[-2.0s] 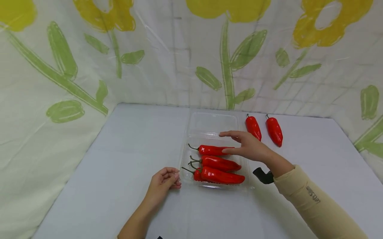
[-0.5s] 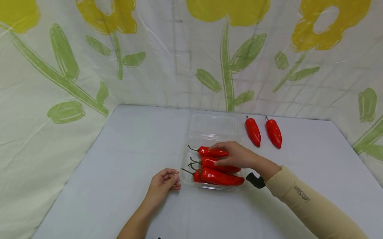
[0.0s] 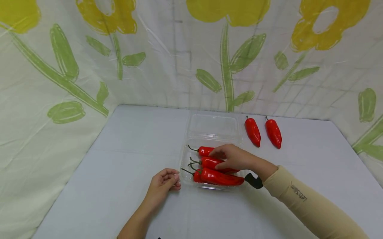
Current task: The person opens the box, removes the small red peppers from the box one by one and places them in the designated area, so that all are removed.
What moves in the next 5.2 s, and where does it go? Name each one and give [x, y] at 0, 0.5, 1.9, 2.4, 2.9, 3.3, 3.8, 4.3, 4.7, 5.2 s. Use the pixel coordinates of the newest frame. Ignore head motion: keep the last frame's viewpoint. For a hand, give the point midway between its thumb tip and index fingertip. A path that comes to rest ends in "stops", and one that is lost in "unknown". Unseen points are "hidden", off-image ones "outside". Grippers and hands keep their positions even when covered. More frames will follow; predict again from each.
red pepper: [218, 164] [218, 164] [219, 160] [222, 160] [223, 158] [224, 156] [223, 157] [226, 155] [227, 155] [230, 153]
right hand: [210, 163] [209, 164] [208, 159] [212, 157] [214, 156] [216, 155] [215, 156] [218, 154] [219, 154] [223, 151]

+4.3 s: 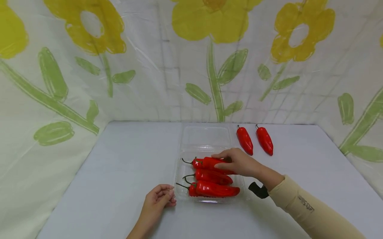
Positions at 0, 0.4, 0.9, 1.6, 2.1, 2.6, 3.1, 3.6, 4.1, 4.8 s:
red pepper: [218, 165] [220, 165] [222, 162] [224, 161] [225, 159] [227, 159] [229, 156] [235, 153] [243, 147] [260, 139]
right hand: [210, 164] [212, 165] [216, 161] [217, 159] [218, 158] [221, 156] [223, 154] [229, 150] [238, 143] [257, 132]

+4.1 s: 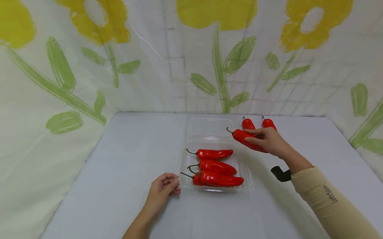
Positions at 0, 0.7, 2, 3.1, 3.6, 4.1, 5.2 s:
red pepper: [248, 139] [265, 131] [291, 125] [296, 128] [294, 131] [293, 132] [291, 132]
right hand: [243, 135] [263, 125] [290, 117] [295, 123] [293, 127] stops

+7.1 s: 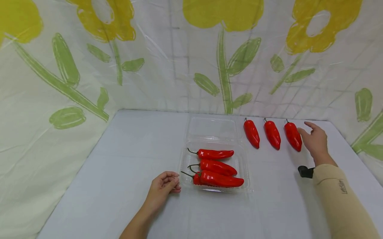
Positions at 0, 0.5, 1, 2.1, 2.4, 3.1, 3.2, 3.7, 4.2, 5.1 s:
right hand: [302, 124] [288, 117] [269, 119] [240, 135] [231, 142] [214, 159] [213, 161] [210, 169] [211, 178] [210, 180]

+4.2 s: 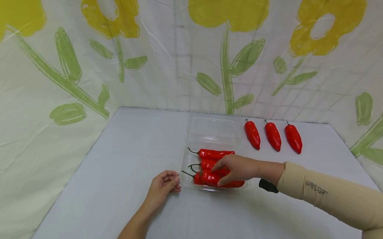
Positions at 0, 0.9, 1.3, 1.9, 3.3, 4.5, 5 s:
red pepper: [221, 179] [221, 179] [220, 176] [219, 176] [232, 161] [256, 158] [265, 152]
right hand: [212, 178] [211, 180] [209, 178] [207, 176] [224, 159] [249, 154] [258, 148]

